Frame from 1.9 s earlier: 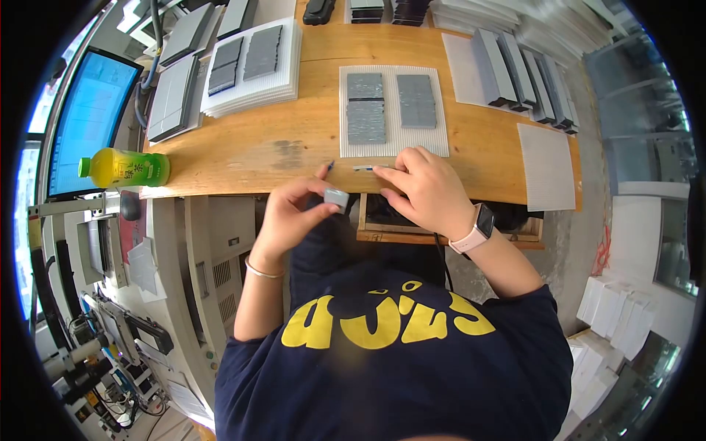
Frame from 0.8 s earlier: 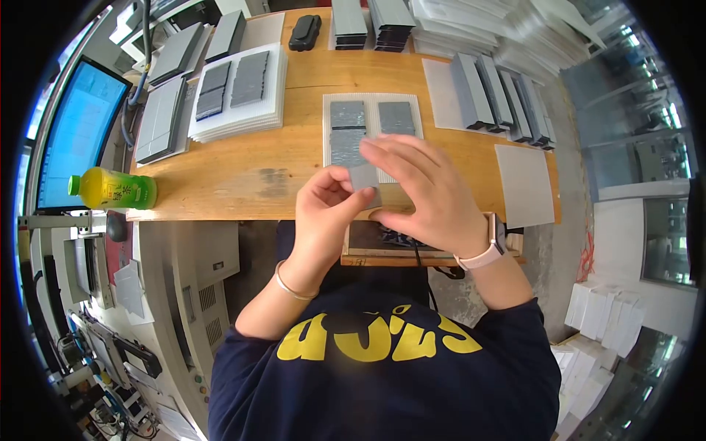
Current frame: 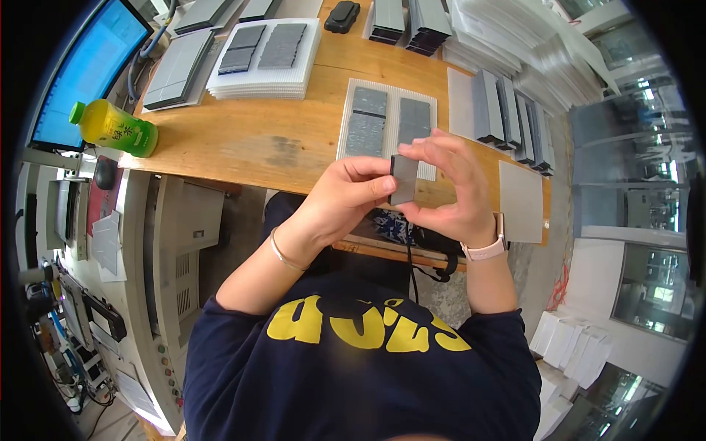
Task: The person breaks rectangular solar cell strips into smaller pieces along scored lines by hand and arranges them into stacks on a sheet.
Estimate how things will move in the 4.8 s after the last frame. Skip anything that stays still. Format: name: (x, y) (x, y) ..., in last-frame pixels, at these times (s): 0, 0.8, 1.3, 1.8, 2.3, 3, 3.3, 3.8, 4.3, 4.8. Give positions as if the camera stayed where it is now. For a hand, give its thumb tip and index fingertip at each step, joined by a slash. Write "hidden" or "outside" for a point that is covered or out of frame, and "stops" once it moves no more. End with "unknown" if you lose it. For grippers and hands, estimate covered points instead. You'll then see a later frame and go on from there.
small stack of gray solar cell pieces: (404, 180) (399, 188) (402, 201) (396, 178) (392, 164) (393, 166) (394, 191) (394, 177) (398, 169) (402, 168)
left hand: (389, 176)/(407, 173) (386, 179)/(405, 178) (391, 192)/(414, 172) (388, 184)/(387, 168) (390, 179)/(389, 160) (385, 177)/(391, 161) (378, 182)/(395, 173) (390, 186)/(396, 169) (397, 183)/(396, 168) (397, 183)/(396, 167)
right hand: (406, 198)/(413, 146) (399, 208)/(417, 144) (404, 223)/(411, 166) (399, 199)/(402, 153) (406, 191)/(410, 180) (402, 180)/(409, 171) (405, 189)/(416, 177) (406, 193)/(413, 180) (406, 193)/(408, 181) (408, 191)/(408, 183)

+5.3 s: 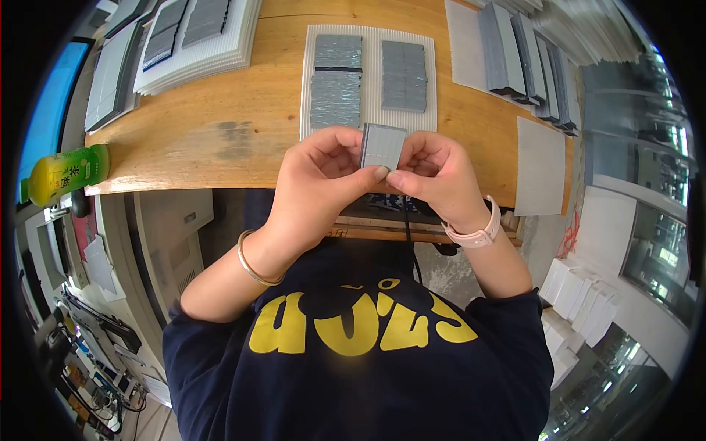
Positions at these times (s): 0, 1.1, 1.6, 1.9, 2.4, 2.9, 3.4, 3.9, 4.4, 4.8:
small stack of gray solar cell pieces: (382, 148) (387, 152) (365, 125) (366, 93) (369, 86) (386, 160) (395, 177) (394, 172) (397, 195) (392, 181)
single gray solar cell piece: hidden hidden (421, 121) (405, 116) (407, 109) hidden hidden hidden hidden hidden
left hand: (378, 170)/(373, 146) (382, 178)/(380, 152) (366, 145)/(368, 122) (373, 109)/(367, 97) (379, 102)/(370, 92) (387, 181)/(378, 153) (398, 200)/(392, 170) (393, 196)/(390, 169) (389, 215)/(396, 190) (390, 202)/(392, 178)
right hand: (393, 178)/(395, 163) (400, 186)/(398, 173) (415, 144)/(422, 131) (424, 124)/(425, 113) (422, 120)/(426, 103) (405, 189)/(409, 171) (411, 210)/(415, 189) (406, 203)/(412, 187) (411, 221)/(416, 201) (404, 212)/(412, 193)

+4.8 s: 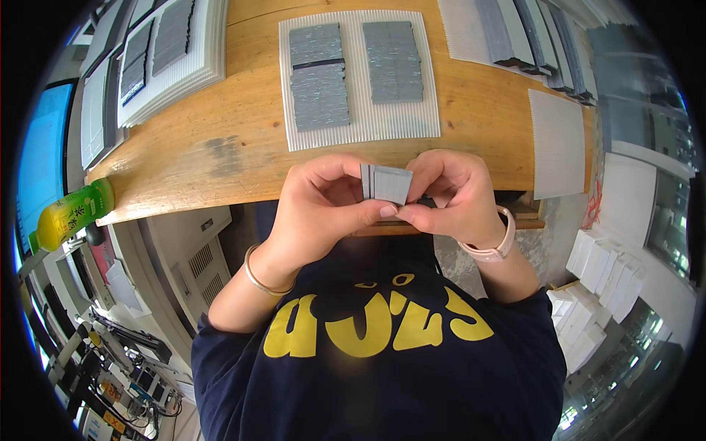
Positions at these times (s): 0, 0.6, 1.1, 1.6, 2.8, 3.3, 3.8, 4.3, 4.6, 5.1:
small stack of gray solar cell pieces: (386, 184) (390, 200) (394, 254) (363, 145) (363, 195) (366, 206) (339, 213) (326, 215) (340, 231) (356, 227)
left hand: (386, 209)/(385, 182) (377, 200)/(394, 186) (398, 233)/(401, 221) (384, 156)/(381, 146) (339, 182)/(351, 122) (355, 201)/(330, 92) (330, 220)/(324, 103) (309, 207)/(332, 170) (319, 221)/(341, 183) (336, 219)/(354, 188)
right hand: (404, 217)/(411, 195) (409, 199)/(413, 187) (407, 221)/(424, 214) (387, 179)/(408, 141) (390, 259)/(404, 230) (383, 234)/(420, 175) (354, 241)/(340, 180) (342, 242)/(304, 189) (354, 257)/(325, 203) (361, 272)/(353, 201)

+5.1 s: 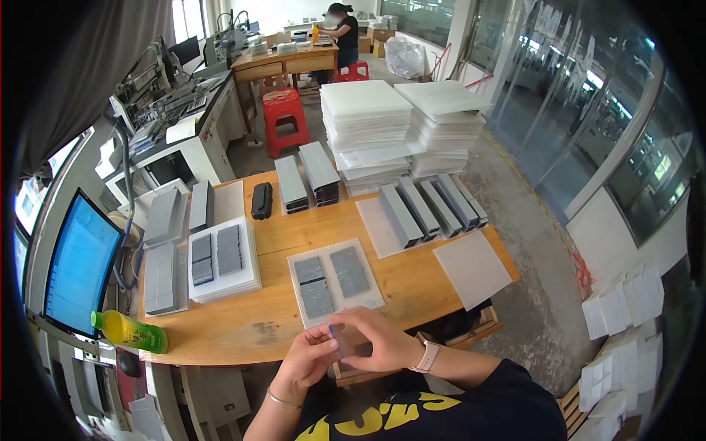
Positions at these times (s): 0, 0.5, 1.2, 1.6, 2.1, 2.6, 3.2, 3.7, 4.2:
small stack of gray solar cell pieces: (341, 341) (340, 340) (338, 351) (341, 339) (332, 338) (317, 325) (330, 325) (331, 324) (323, 335)
left hand: (333, 342)/(338, 330) (333, 343)/(339, 331) (332, 360)/(338, 339) (338, 350)/(333, 343) (339, 339)/(334, 334) (324, 336)/(319, 331) (335, 336)/(327, 332) (337, 335)/(335, 324) (319, 332)/(334, 325)
right hand: (348, 362)/(333, 320) (347, 357)/(332, 319) (346, 368)/(328, 332) (348, 351)/(325, 325) (345, 339)/(318, 328) (327, 341)/(303, 321) (347, 339)/(345, 314) (336, 340)/(324, 309) (331, 354)/(313, 319)

